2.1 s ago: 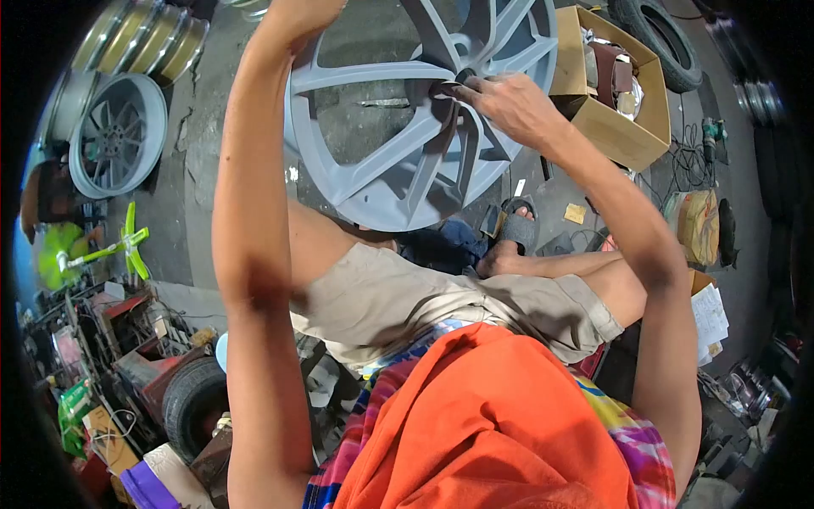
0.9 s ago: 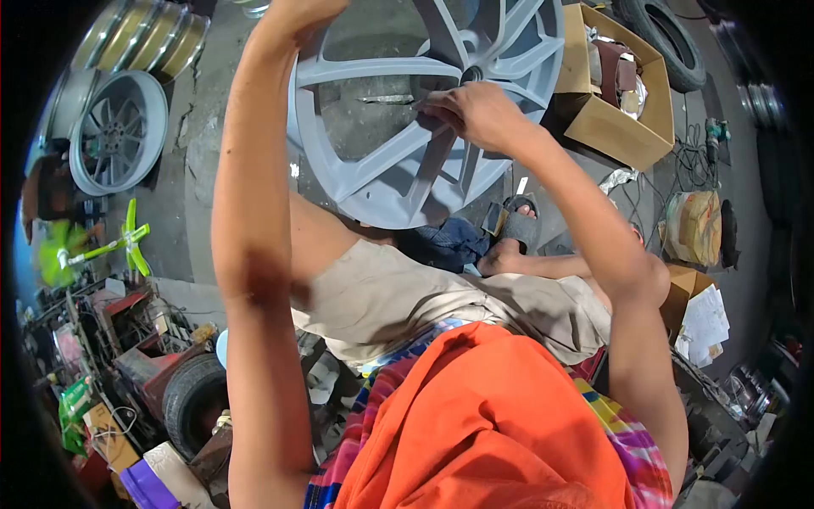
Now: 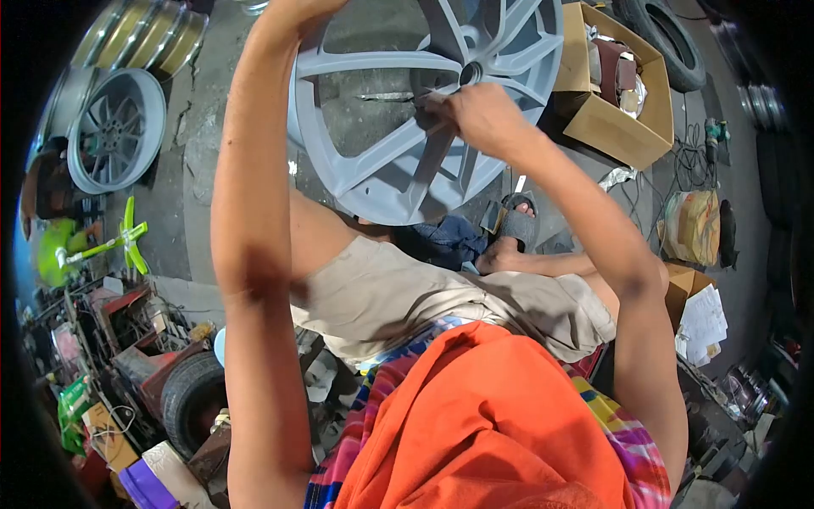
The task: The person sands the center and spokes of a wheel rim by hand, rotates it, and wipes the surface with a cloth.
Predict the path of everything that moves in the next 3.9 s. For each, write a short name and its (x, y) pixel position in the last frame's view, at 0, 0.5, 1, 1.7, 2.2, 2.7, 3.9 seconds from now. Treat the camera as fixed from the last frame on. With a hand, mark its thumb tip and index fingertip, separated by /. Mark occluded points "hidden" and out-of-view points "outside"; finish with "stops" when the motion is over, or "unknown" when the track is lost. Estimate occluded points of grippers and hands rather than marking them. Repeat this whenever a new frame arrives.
small folded sandpaper piece: (431, 101) (433, 93) (465, 87) (442, 84) (425, 95) (427, 93) (451, 73)
right hand: (448, 116)/(443, 106) (456, 108)/(432, 93) (491, 104)/(467, 87) (444, 77)/(429, 84) (451, 115)/(426, 97) (438, 108)/(429, 96) (463, 87)/(457, 78)

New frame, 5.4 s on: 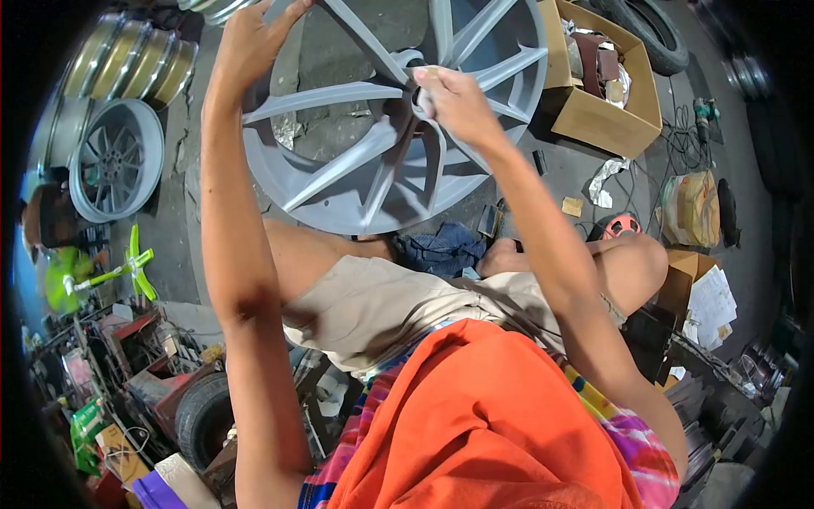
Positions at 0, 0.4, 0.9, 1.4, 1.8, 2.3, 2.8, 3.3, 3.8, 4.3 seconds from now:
small folded sandpaper piece: (421, 92) (407, 59) (410, 54) (411, 66) (423, 54) (441, 65) (451, 75) (456, 26) (460, 80) (417, 57)
left hand: (306, 1)/(287, 13) outside/(288, 13) outside/(297, 7) outside/(296, 4) outside/(298, 7) outside/(301, 6) outside outside outside outside
right hand: (422, 71)/(410, 86) (419, 58)/(424, 64) (412, 61)/(414, 66) (440, 76)/(417, 59) (441, 76)/(426, 61) (452, 87)/(445, 77) (470, 92)/(457, 75) (477, 44)/(470, 37) (474, 85)/(473, 79) (424, 62)/(423, 71)

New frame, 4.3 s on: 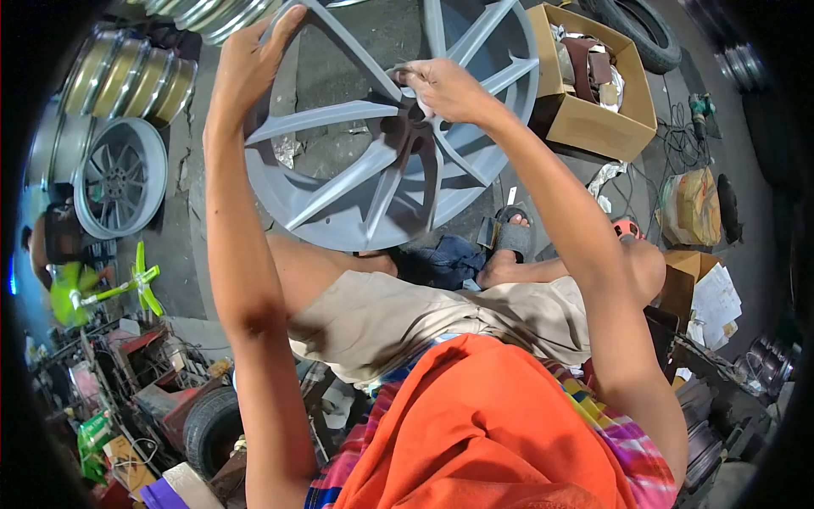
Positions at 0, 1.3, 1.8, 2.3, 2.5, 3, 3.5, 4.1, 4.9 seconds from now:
gray primed alloy wheel rim: (394, 115) (397, 112) (394, 117) (390, 117) (391, 117) (408, 111) (422, 105) (421, 104) (400, 103)
small folded sandpaper piece: (404, 76) (389, 79) (396, 71) (402, 96) (417, 89) (426, 77) (447, 84) (493, 98) (470, 157)
left hand: (297, 15)/(289, 15) (279, 20)/(271, 26) (284, 20)/(276, 17) (274, 28)/(269, 25) (280, 24)/(273, 22) outside/(313, 2) outside outside (343, 221)/(339, 218)
right hand: (411, 82)/(411, 89) (400, 90)/(389, 82) (394, 77)/(393, 82) (406, 99)/(398, 106) (424, 103)/(421, 105) (425, 78)/(428, 89) (469, 90)/(444, 75) (505, 94)/(499, 112) (463, 159)/(472, 157)

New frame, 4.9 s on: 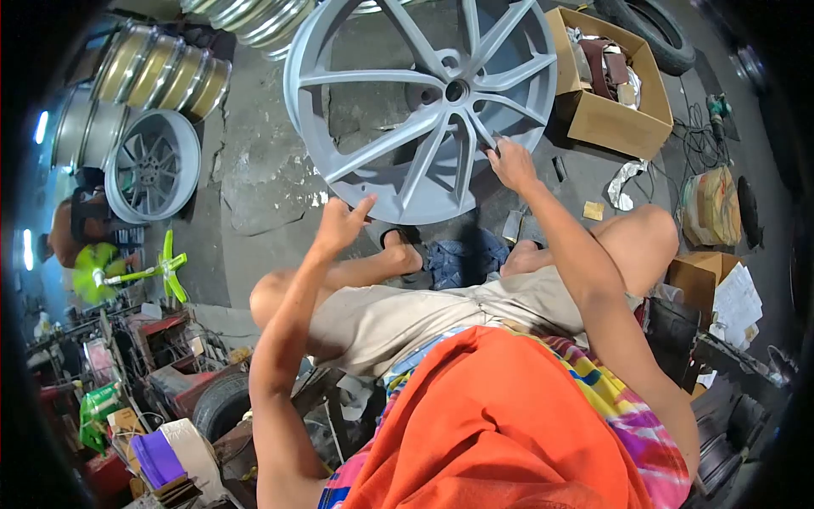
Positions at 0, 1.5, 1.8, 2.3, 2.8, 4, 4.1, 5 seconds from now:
gray primed alloy wheel rim: (427, 97) (397, 90) (397, 94) (405, 95) stops
small folded sandpaper piece: (493, 148) (424, 85) (449, 76) (443, 90) (461, 78) (442, 99) (440, 86) (480, 87)
left hand: (373, 201)/(368, 200) (318, 36)/(313, 18) (324, 37)/(315, 20) (334, 35)/(322, 16) (335, 36)/(322, 13) (339, 34)/(333, 8) (343, 29)/(336, 4) (335, 32)/(328, 6)
right hand: (488, 149)/(495, 149) (424, 90)/(431, 95) (462, 75)/(447, 84) (445, 91)/(451, 93) (455, 97)/(450, 94) (460, 111)/(459, 108) (462, 103)/(459, 100) (508, 101)/(479, 88)

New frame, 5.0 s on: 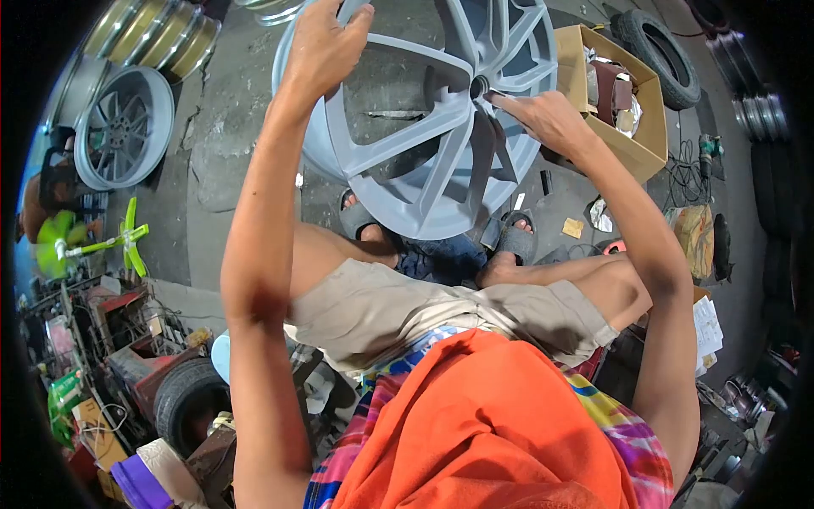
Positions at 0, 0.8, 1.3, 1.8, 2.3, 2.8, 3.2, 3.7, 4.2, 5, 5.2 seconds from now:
gray primed alloy wheel rim: (430, 98) (433, 98) (430, 98) (433, 99) (438, 99) (438, 98) (445, 98) (445, 98) (438, 96) (456, 93) (460, 79)
small folded sandpaper piece: (497, 95) (458, 97) (452, 94) (467, 93) (456, 92) (468, 103) (480, 93) (536, 131) (510, 152) (436, 181) (494, 107)
left hand: (365, 5)/outside (376, 6)/outside (380, 5)/outside (377, 1)/outside (382, 3)/outside (383, 3)/outside (392, 3)/outside outside (421, 236)/(410, 247) outside outside
right hand: (523, 117)/(496, 97) (478, 111)/(476, 109) (471, 110)/(473, 107) (492, 105)/(477, 92) (476, 105)/(459, 99) (487, 116)/(475, 111) (476, 115)/(482, 111) (548, 123)/(527, 136) (514, 147)/(499, 154) (445, 176)/(429, 204) (505, 127)/(495, 105)

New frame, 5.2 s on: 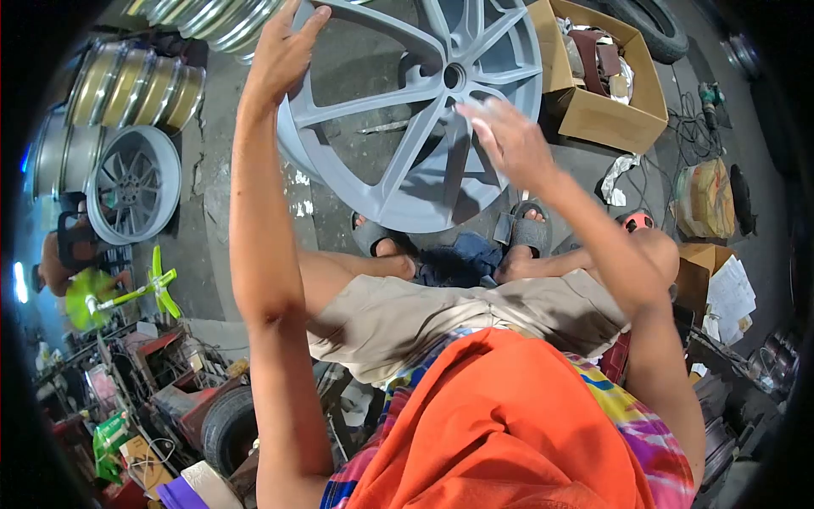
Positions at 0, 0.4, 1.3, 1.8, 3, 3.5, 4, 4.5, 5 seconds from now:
gray primed alloy wheel rim: (420, 89) (404, 97) (410, 106) (408, 107) stops
small folded sandpaper piece: (463, 108) (429, 85) (447, 90) (446, 77) (442, 106) (440, 98) (437, 77) (428, 76) (459, 85)
left hand: (327, 8)/outside (306, 38)/(301, 3) (329, 37)/outside (326, 34)/outside (329, 37)/(315, 1) (328, 39)/(311, 5) (335, 32)/outside (330, 35)/outside (330, 38)/(321, 0)
right hand: (478, 126)/(464, 106) (431, 107)/(439, 101) (455, 100)/(449, 95) (478, 87)/(449, 77) (453, 102)/(445, 111) (456, 109)/(457, 104) (457, 86)/(447, 79) (451, 93)/(453, 86) (489, 100)/(468, 90)

